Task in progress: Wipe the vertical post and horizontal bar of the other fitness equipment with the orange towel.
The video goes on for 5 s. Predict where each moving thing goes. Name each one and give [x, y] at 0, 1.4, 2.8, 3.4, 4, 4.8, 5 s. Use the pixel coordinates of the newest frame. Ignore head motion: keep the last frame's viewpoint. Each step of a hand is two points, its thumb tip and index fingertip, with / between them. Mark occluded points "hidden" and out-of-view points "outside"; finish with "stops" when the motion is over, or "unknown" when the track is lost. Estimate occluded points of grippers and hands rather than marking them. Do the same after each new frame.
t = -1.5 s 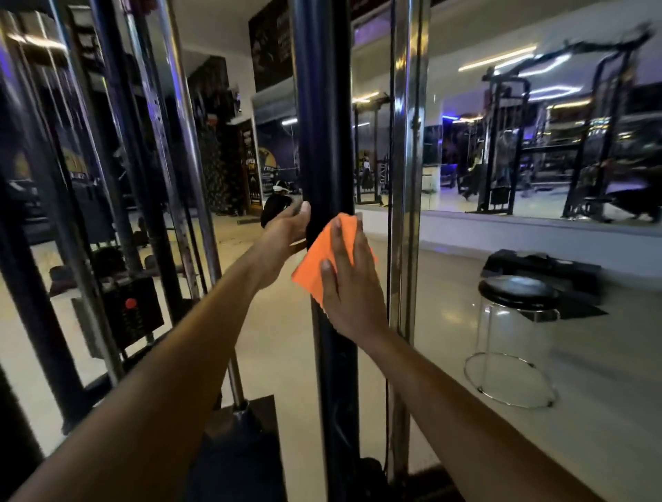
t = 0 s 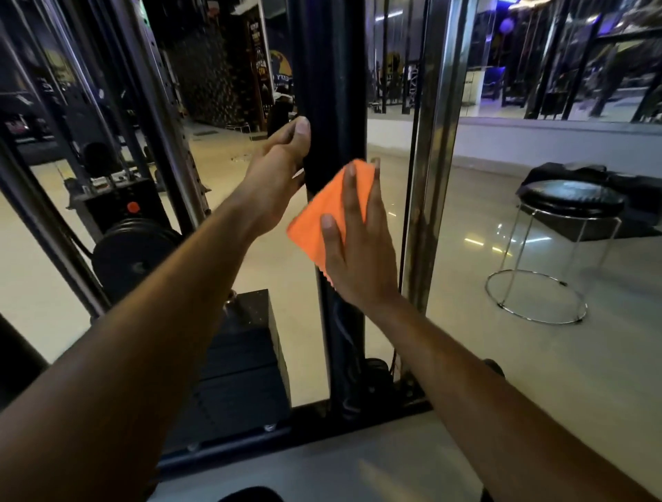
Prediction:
orange towel: [330, 217] [337, 328] [343, 363] [344, 366] [351, 389] [367, 408] [369, 406]
left hand: [310, 125]/[318, 123] [322, 269]/[323, 256] [328, 307]/[330, 299] [327, 334]/[332, 322] [331, 359]/[331, 347] [332, 380]/[329, 363] [335, 388]/[332, 376]
right hand: [326, 217]/[356, 170] [327, 334]/[354, 301] [334, 372]/[354, 338] [335, 370]/[361, 344] [341, 399]/[363, 372] [349, 421]/[371, 395] [346, 415]/[374, 395]

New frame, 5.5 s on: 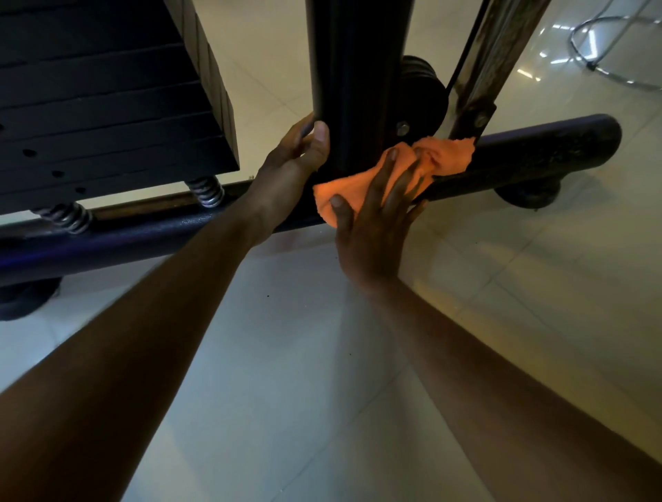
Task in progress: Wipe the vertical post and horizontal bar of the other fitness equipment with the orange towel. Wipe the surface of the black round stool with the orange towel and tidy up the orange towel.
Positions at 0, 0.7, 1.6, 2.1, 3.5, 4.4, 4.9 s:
orange towel: [388, 178] [403, 182] [404, 182] [397, 186] hidden hidden hidden
left hand: [327, 127]/[317, 137] [327, 126]/[324, 133] [330, 127]/[328, 128] [330, 127]/[330, 125] unknown
right hand: [339, 192]/[390, 160] [361, 201]/[400, 164] [361, 208]/[396, 172] [355, 195]/[390, 168] unknown

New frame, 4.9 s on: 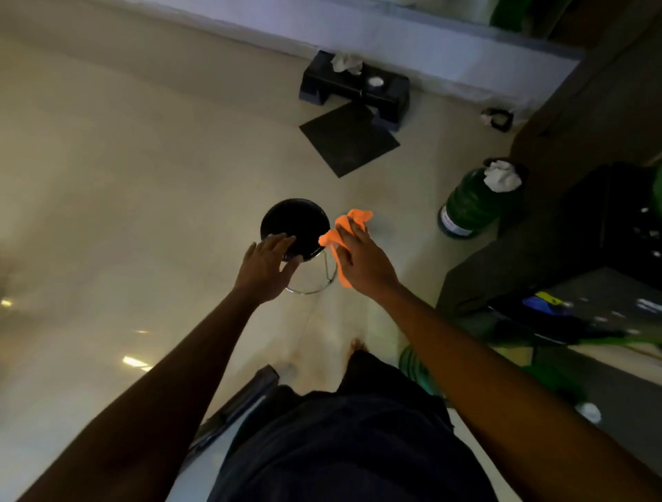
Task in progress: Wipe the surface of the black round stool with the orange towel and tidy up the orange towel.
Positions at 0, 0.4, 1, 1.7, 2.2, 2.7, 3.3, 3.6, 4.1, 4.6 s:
orange towel: [343, 236] [345, 175] [320, 171] [212, 164] [215, 125] [204, 100] [196, 89] [190, 104] [196, 120] [210, 119]
left hand: [298, 258]/[290, 238] [306, 174]/[303, 163] [310, 144]/[328, 144] [224, 155]/[249, 162] [225, 113]/[223, 111] [220, 88]/[227, 97] [204, 71]/[222, 95] [211, 89]/[214, 110] [209, 105]/[216, 124] [230, 111]/[244, 112]
right hand: [339, 245]/[338, 225] [339, 180]/[344, 168] [308, 163]/[330, 170] [207, 147]/[234, 168] [201, 132]/[220, 151] [199, 100]/[199, 123] [185, 81]/[196, 104] [190, 99]/[208, 124] [198, 126]/[212, 140] [203, 125]/[208, 142]

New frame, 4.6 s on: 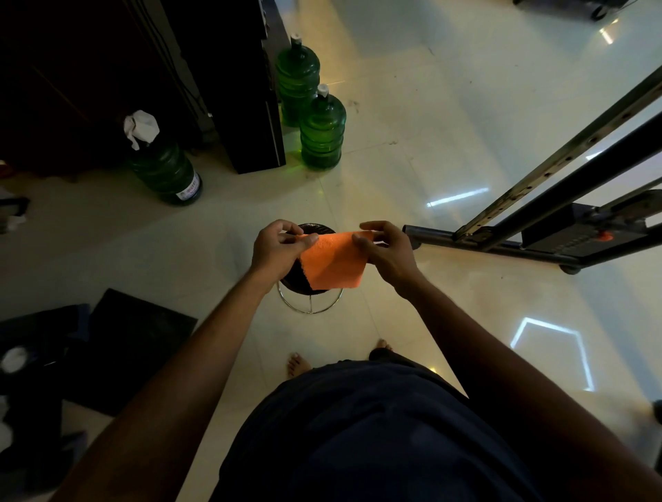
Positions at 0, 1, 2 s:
orange towel: [334, 259] [328, 259] [320, 257]
left hand: [315, 236]/[300, 232] [299, 252]/[301, 244] [314, 218]/[326, 231]
right hand: [356, 235]/[363, 225] [361, 249]/[361, 243] [328, 219]/[322, 223]

